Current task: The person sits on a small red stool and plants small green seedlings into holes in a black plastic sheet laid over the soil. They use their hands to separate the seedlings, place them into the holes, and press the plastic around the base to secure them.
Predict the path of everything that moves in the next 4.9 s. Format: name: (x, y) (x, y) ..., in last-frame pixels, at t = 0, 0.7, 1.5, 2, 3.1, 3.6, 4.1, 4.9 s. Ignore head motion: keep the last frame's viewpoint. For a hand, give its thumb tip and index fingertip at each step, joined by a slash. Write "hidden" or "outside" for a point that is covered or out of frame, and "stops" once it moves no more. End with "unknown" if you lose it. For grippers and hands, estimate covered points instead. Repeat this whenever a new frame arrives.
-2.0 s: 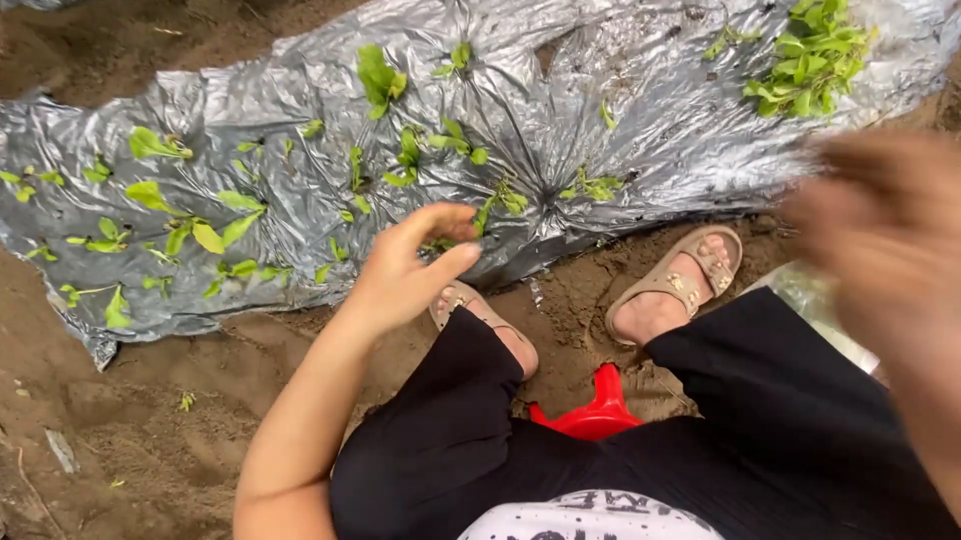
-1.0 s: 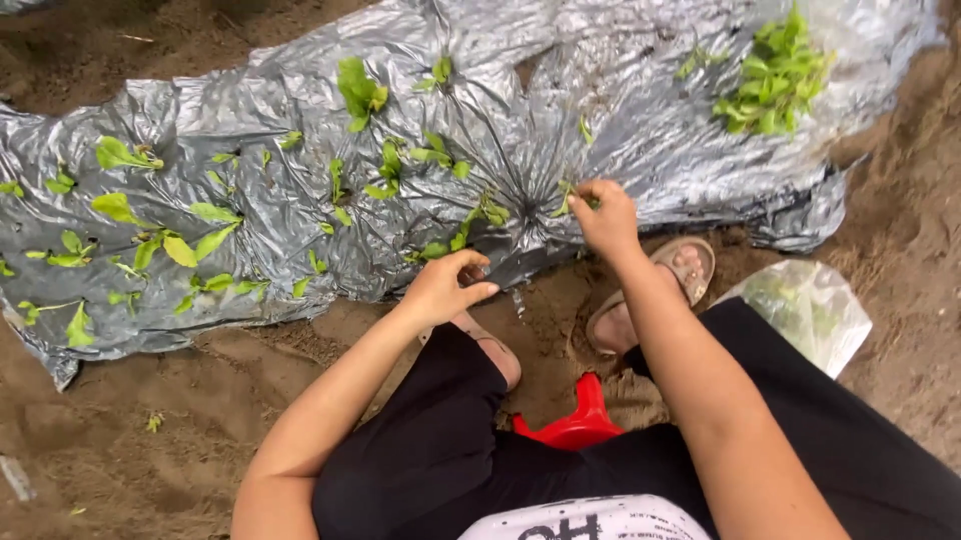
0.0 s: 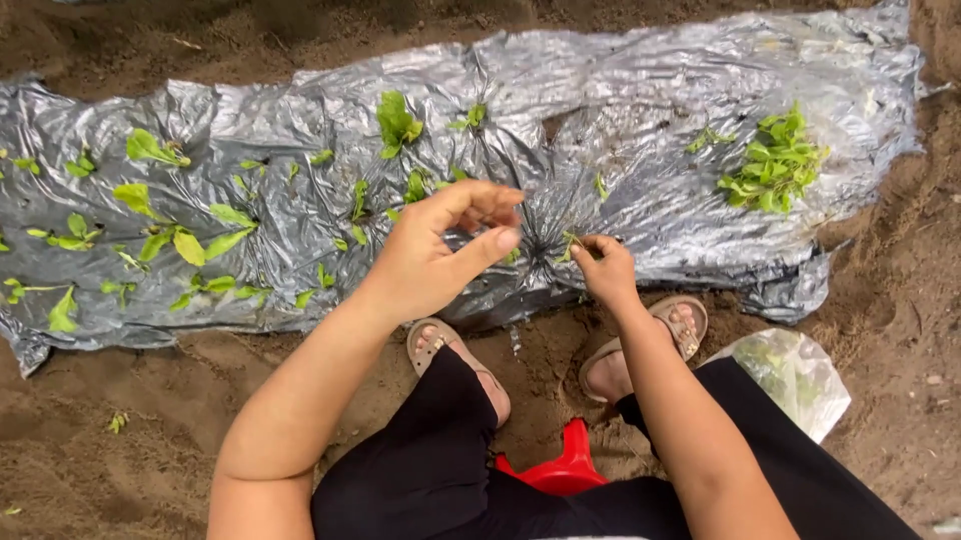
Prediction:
small thin-stemmed green seedling: (568, 246) (567, 240) (541, 244) (522, 282) (533, 287) (540, 292) (538, 282) (549, 272)
left hand: (514, 235)/(519, 201) (502, 216)/(495, 186) (540, 250)/(536, 239) (518, 279)/(520, 257) (530, 281)/(531, 276) (538, 277)/(535, 268) stops
right hand: (574, 248)/(578, 244) (571, 232)/(567, 230) (535, 249)/(541, 243) (595, 257)/(628, 234) (549, 298)/(547, 285) (552, 293)/(547, 286) (546, 281)/(545, 280) (542, 294)/(542, 278)

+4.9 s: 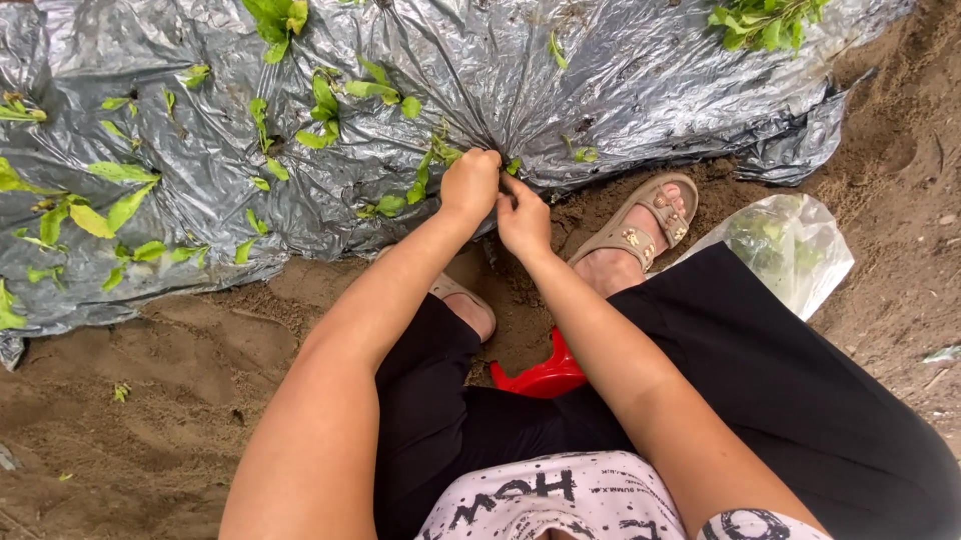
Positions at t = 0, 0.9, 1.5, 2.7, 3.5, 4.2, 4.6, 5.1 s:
small thin-stemmed green seedling: (509, 166) (491, 178) stops
leafy green seedling: (444, 148) (421, 143) (424, 181) (433, 251) (433, 251) (433, 251) (433, 251) (445, 250)
left hand: (492, 170)/(494, 166) (444, 184)/(438, 172) (437, 147)/(420, 152) (477, 110)/(495, 64) (439, 90)/(493, 49) (456, 83)/(491, 38) (473, 117)/(478, 49) (399, 173)/(399, 133)
right hand: (504, 194)/(503, 174) (521, 192)/(520, 181) (519, 152)/(518, 143) (490, 121)/(490, 107) (493, 124)/(490, 82) (486, 134)/(483, 76) (464, 218)/(480, 224) (454, 261)/(472, 254)

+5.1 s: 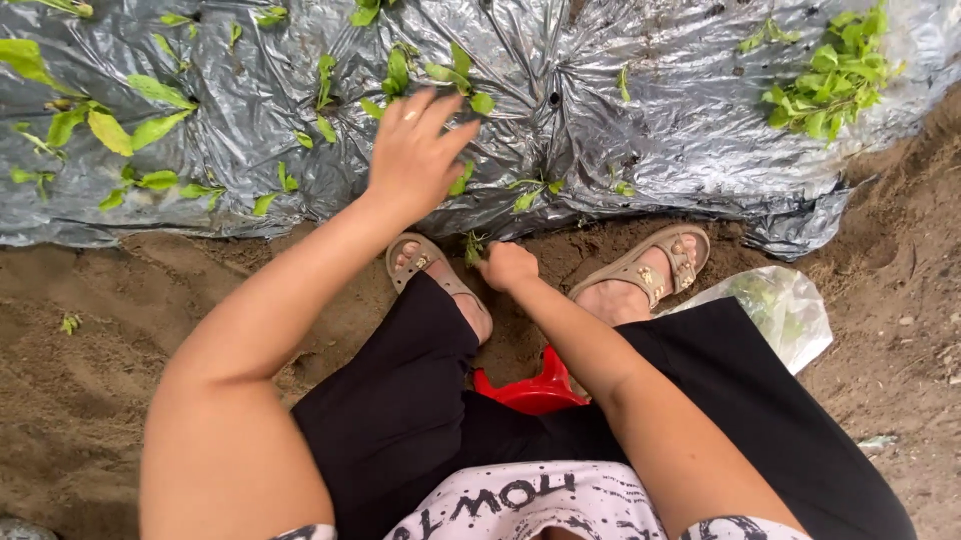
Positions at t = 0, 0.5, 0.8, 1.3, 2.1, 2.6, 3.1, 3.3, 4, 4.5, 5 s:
leafy green seedling: (475, 249) (471, 246) (478, 241) (470, 234) (492, 211) (502, 197) (512, 174) (516, 171) (498, 177) (482, 195) (569, 85)
left hand: (461, 164)/(475, 126) (437, 240)/(438, 215) (466, 223)/(477, 195) (486, 214)/(486, 191) (474, 186)/(473, 166) (483, 199)/(484, 189) (486, 212)/(488, 181) (489, 210)/(490, 179) (485, 209)/(479, 193) (483, 214)/(483, 202) (482, 243)/(484, 188)
right hand: (475, 262)/(492, 260) (480, 255)/(481, 257) (485, 250)/(494, 252) (491, 238)/(495, 243) (483, 210)/(504, 166) (491, 197)/(501, 187) (503, 185)/(509, 184) (512, 185)/(528, 191) (501, 196)/(520, 204) (479, 204)/(485, 206) (567, 108)/(573, 111)

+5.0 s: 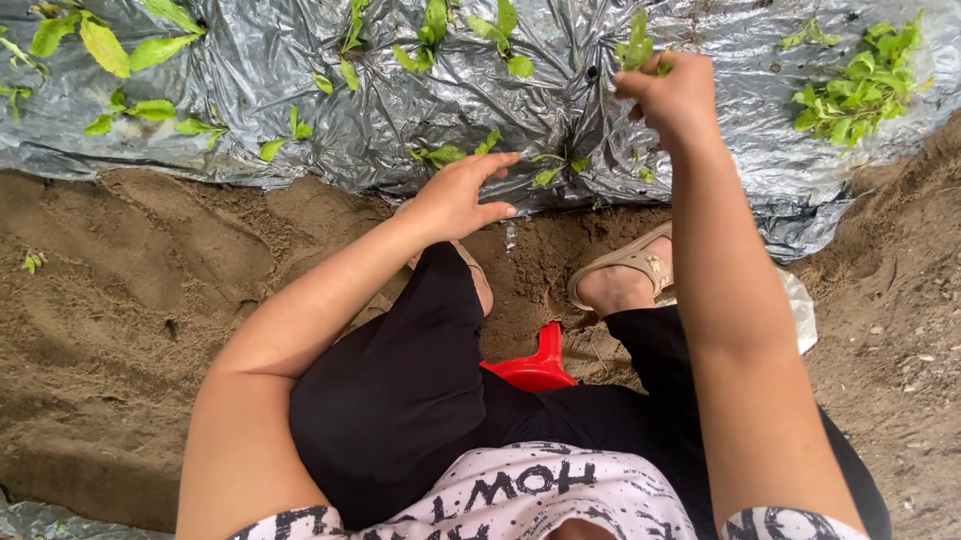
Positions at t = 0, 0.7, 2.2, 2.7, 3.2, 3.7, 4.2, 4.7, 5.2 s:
leafy green seedling: (638, 50) (614, 40) (606, 47) (603, 53) (614, 46) (611, 45) (586, 57) (580, 64) (590, 70)
left hand: (512, 212)/(518, 155) (506, 216)/(510, 160) (505, 218)/(508, 161) (504, 218)/(509, 163) (576, 141)/(581, 93) (593, 120)/(598, 66) (585, 126)/(587, 76) (581, 75)/(570, 49) (576, 78)/(581, 73)
right hand: (616, 79)/(620, 83) (600, 64)/(610, 65) (599, 56)/(609, 59) (599, 67)/(604, 70) (604, 63)/(616, 76) (600, 65)/(608, 74) (590, 77)/(596, 74) (585, 86)/(596, 68) (597, 84)/(593, 70)

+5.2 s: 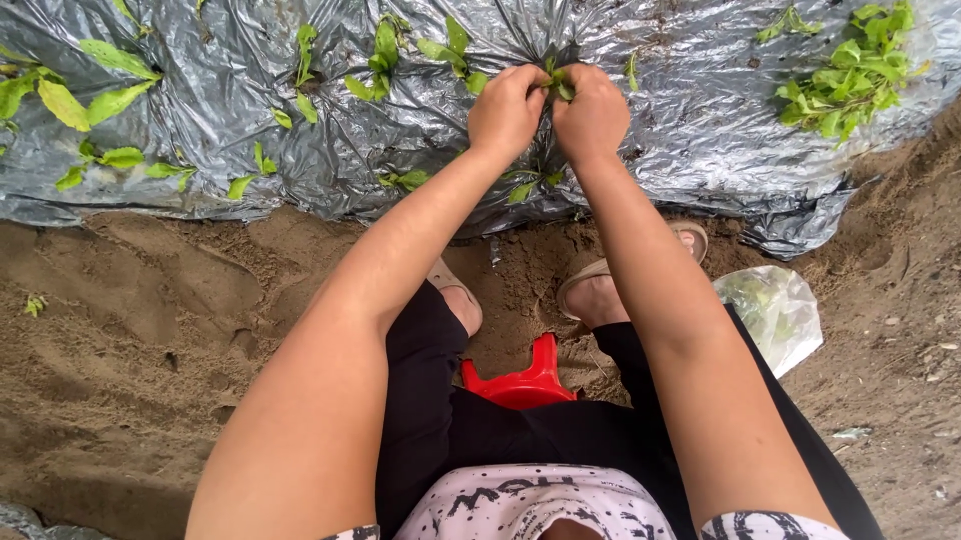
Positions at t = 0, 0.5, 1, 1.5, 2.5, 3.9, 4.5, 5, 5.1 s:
tiny narrow-leaved seedling: (631, 71) (631, 71) (631, 71) (631, 71) (555, 47) hidden hidden hidden hidden
left hand: (541, 90)/(547, 84) (545, 96)/(548, 76) (546, 99)/(549, 84) (543, 103)/(538, 80) (551, 36)/(548, 45) outside outside outside outside
right hand: (566, 93)/(561, 78) (558, 96)/(564, 63) (563, 87)/(558, 80) (610, 93)/(609, 69) (559, 60)/(561, 62) outside/(599, 2) outside stops

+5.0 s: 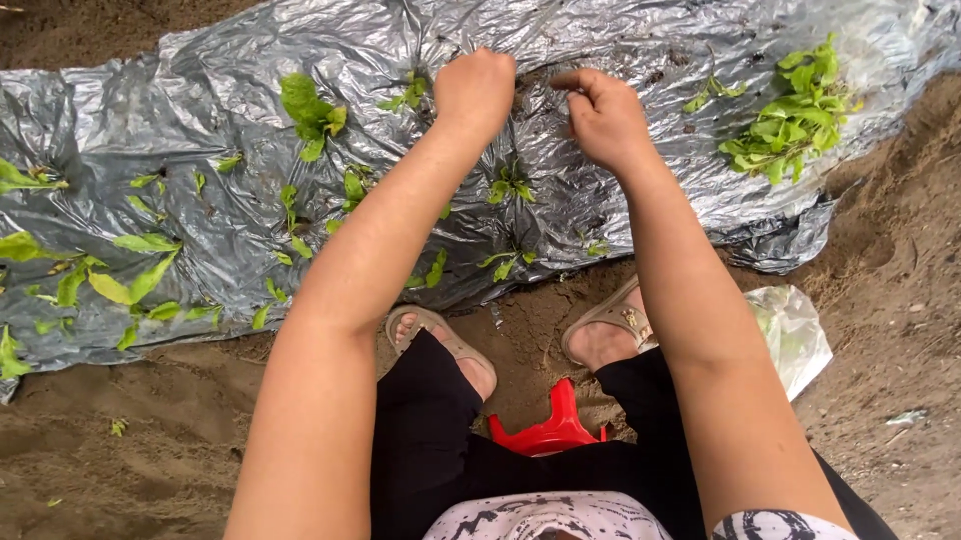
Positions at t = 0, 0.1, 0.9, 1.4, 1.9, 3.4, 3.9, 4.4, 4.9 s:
bunch of green seedlings: (791, 117) (791, 117) (791, 117) (791, 117) (791, 117) (791, 117) (795, 101) (857, 127) (796, 111)
left hand: (478, 90)/(493, 92) (490, 82)/(503, 74) (496, 88)/(501, 73) (493, 93)/(495, 70) (436, 144)/(439, 118) (422, 346)/(411, 309) (406, 373)/(394, 335) stops
right hand: (572, 95)/(549, 82) (569, 92)/(544, 80) (540, 100)/(529, 70) (538, 104)/(515, 82) (630, 80)/(612, 52) (872, 156)/(889, 107) (815, 105)/(815, 94) (904, 117)/(905, 127) (828, 140)/(834, 146)

